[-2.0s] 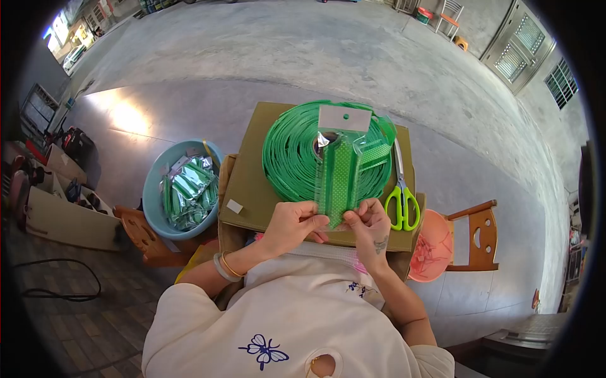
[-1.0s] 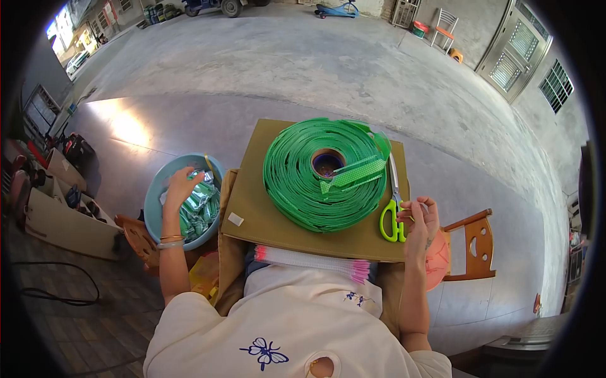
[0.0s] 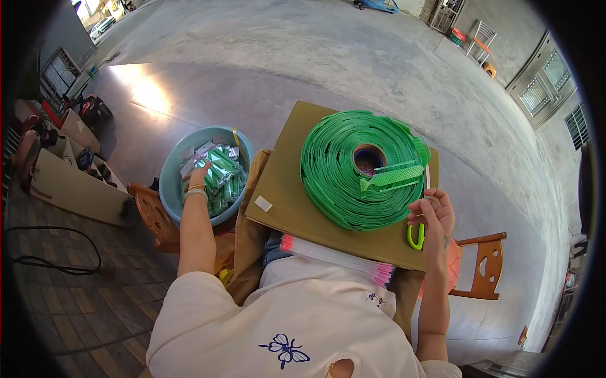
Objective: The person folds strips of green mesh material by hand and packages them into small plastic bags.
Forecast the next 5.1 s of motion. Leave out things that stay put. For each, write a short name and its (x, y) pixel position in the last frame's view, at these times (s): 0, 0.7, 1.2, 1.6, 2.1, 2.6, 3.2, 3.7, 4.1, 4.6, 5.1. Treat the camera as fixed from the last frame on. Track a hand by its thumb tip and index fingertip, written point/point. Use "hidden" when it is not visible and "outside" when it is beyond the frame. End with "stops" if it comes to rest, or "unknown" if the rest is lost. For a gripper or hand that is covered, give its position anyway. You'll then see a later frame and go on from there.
bunch of bagged green mesh strips: (217, 168) (216, 167) (222, 163) (192, 156) (281, 118) (361, 146) (386, 145) (369, 179) (373, 180) (377, 185) (382, 162)
loose end of green mesh strip: (396, 176) (396, 176) (396, 176) (396, 176) (426, 168) (398, 240) stops
left hand: (210, 166)/(181, 173) (204, 155)/(197, 163) (231, 165)/(213, 163) (197, 147)/(195, 147) (279, 114)/(283, 107) (363, 137)/(362, 130) (317, 121)/(331, 112) (318, 132)/(336, 131) (318, 131)/(341, 135) (366, 196)/(375, 163) (368, 170)/(366, 153)
right hand: (425, 199)/(425, 193) (412, 201)/(412, 193) (388, 204)/(388, 196) (424, 187)/(424, 164) (435, 202)/(431, 199) (413, 250)/(415, 224) (398, 182)/(411, 162) (387, 210)/(405, 179) (388, 204)/(410, 167) (385, 202)/(402, 185) (388, 177)/(401, 167)

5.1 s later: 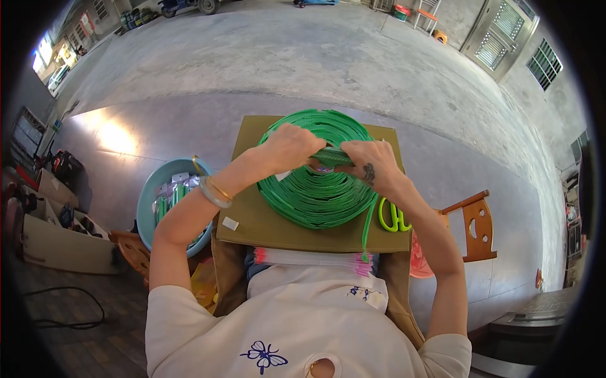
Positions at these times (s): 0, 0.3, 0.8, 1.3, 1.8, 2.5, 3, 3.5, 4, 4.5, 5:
bunch of bagged green mesh strips: (329, 156) (316, 157) (310, 154) (311, 153) (312, 152) (321, 143) (322, 166) (330, 161) (324, 156) (311, 159) (311, 156)
handful of bagged green mesh strips: hidden hidden (176, 200) (195, 191) (181, 187) (308, 149) hidden hidden hidden hidden hidden
left hand: (317, 168)/(311, 152) (314, 168)/(315, 141) (183, 196)/(162, 196) (198, 198)/(187, 200) (192, 194)/(187, 195) (324, 151)/(323, 138) (319, 192)/(328, 138) (315, 181)/(329, 132) (307, 173)/(308, 144) (249, 126)/(230, 97) (164, 215)/(155, 223)
right hand: (339, 169)/(350, 156) (327, 174)/(337, 155) (329, 171)/(342, 154) (328, 171)/(342, 154) (327, 171)/(342, 154) (327, 141)/(322, 141) (333, 187)/(334, 151) (363, 162)/(373, 129) (333, 175)/(344, 153) (334, 179)/(347, 154) (331, 175)/(348, 156)

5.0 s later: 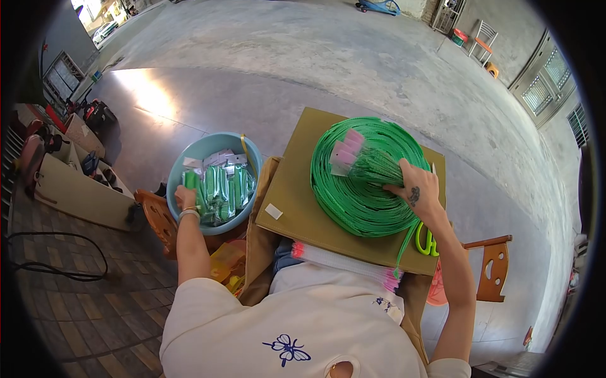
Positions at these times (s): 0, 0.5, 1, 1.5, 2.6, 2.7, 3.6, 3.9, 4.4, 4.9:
bunch of bagged green mesh strips: (371, 164) (373, 165) (392, 149) (388, 160) (398, 181) (394, 180) (393, 159) (381, 168) (368, 162) (368, 162)
handful of bagged green mesh strips: (191, 180) (219, 174) (318, 140) (378, 167) hidden hidden hidden hidden hidden hidden
left hand: (197, 186)/(185, 192) (228, 182)/(214, 180) (308, 135)/(323, 133) (391, 180)/(397, 172) (378, 202)/(403, 155) (376, 201)/(401, 154) (370, 171)/(389, 140) (361, 184)/(379, 152) (221, 183)/(204, 170) (207, 189)/(195, 191)
right hand: (386, 187)/(406, 173) (387, 187)/(406, 172) (394, 176)/(413, 169) (390, 200)/(408, 180) (431, 178)/(435, 156) (412, 179)/(438, 153) (400, 182)/(419, 160) (380, 191)/(398, 148) (385, 185)/(402, 165) (384, 186)/(402, 164)

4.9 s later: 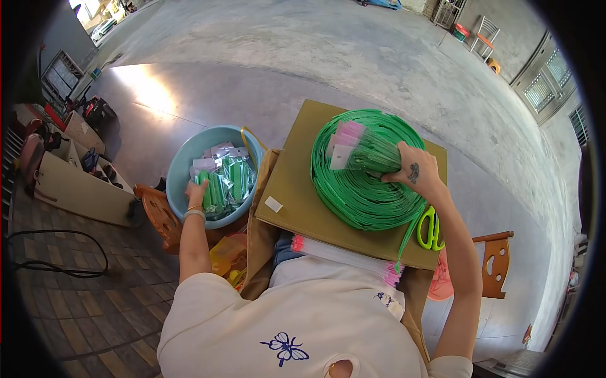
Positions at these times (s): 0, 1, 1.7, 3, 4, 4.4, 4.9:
bunch of bagged green mesh strips: (369, 154) (404, 120) (401, 145) (390, 152) (401, 166) (389, 163) (392, 162)
handful of bagged green mesh strips: (208, 187) (256, 126) (371, 163) (382, 158) hidden hidden hidden
left hand: (206, 183)/(195, 185) (246, 126)/(259, 121) (358, 167)/(375, 157) (384, 175)/(387, 167) (381, 190)/(402, 131) (337, 113)/(327, 88) (384, 185)/(369, 101)
right hand: (385, 179)/(403, 156) (398, 152)/(406, 137) (400, 175)/(424, 163) (397, 190)/(414, 156) (462, 173)/(449, 148) (456, 169)/(439, 146) (458, 168)/(437, 146)

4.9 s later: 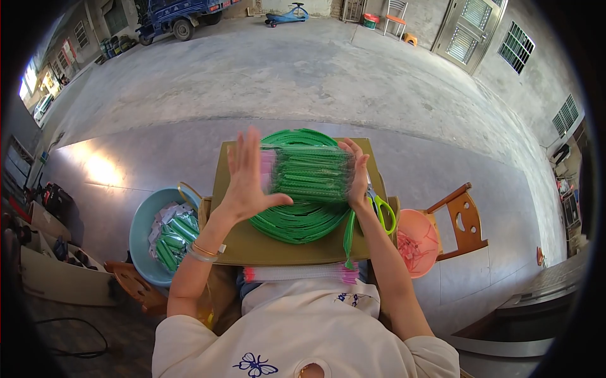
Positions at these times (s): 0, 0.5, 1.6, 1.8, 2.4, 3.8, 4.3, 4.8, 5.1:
bunch of bagged green mesh strips: (305, 174) (308, 175) (295, 172) (289, 177) (289, 176) (288, 174) (301, 164) (309, 157) (298, 174)
handful of bagged green mesh strips: hidden hidden hidden hidden (154, 214) (161, 189) (243, 176) (279, 187) (296, 178)
left hand: (292, 199)/(254, 132) (299, 199)/(301, 141) (278, 187)/(281, 137) (170, 179)/(159, 173) (161, 213)/(163, 217) (159, 198)/(164, 189) (230, 184)/(246, 173) (286, 201)/(287, 184) (308, 195)/(316, 188)
right hand: (369, 154)/(346, 141) (319, 199)/(316, 141) (309, 198)/(318, 163) (310, 195)/(320, 165) (310, 195)/(319, 164) (309, 193)/(319, 164) (310, 189)/(333, 157) (305, 174)/(321, 141) (305, 201)/(315, 145)

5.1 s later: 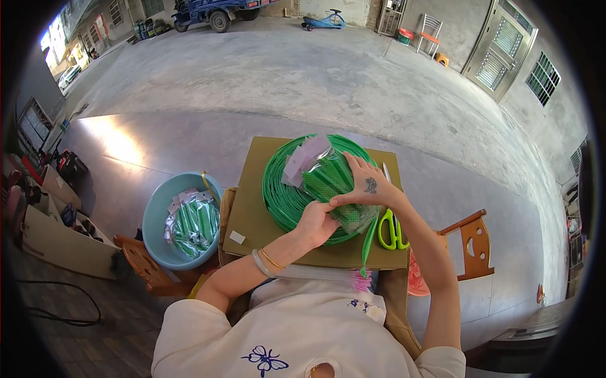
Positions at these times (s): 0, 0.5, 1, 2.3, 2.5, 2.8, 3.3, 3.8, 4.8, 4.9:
bunch of bagged green mesh strips: (329, 178) (327, 177) (327, 177) (327, 177) (330, 181) (335, 188) (339, 184) (339, 176) (339, 188) (332, 189)
left hand: (337, 199)/(344, 193) (199, 186)/(189, 184) (210, 208)/(200, 211) (335, 220)/(334, 217) (342, 226)/(361, 172) (319, 216)/(345, 159) (318, 196)/(358, 152) (320, 190)/(340, 146) (339, 208)/(338, 153) (325, 184)/(308, 131)
right hand: (333, 205)/(348, 152) (340, 205)/(346, 151) (338, 205)/(344, 152) (341, 212)/(348, 152) (338, 213)/(344, 152) (337, 216)/(347, 153) (347, 213)/(360, 161) (354, 201)/(352, 157) (391, 175)/(369, 157) (391, 174)/(369, 157)

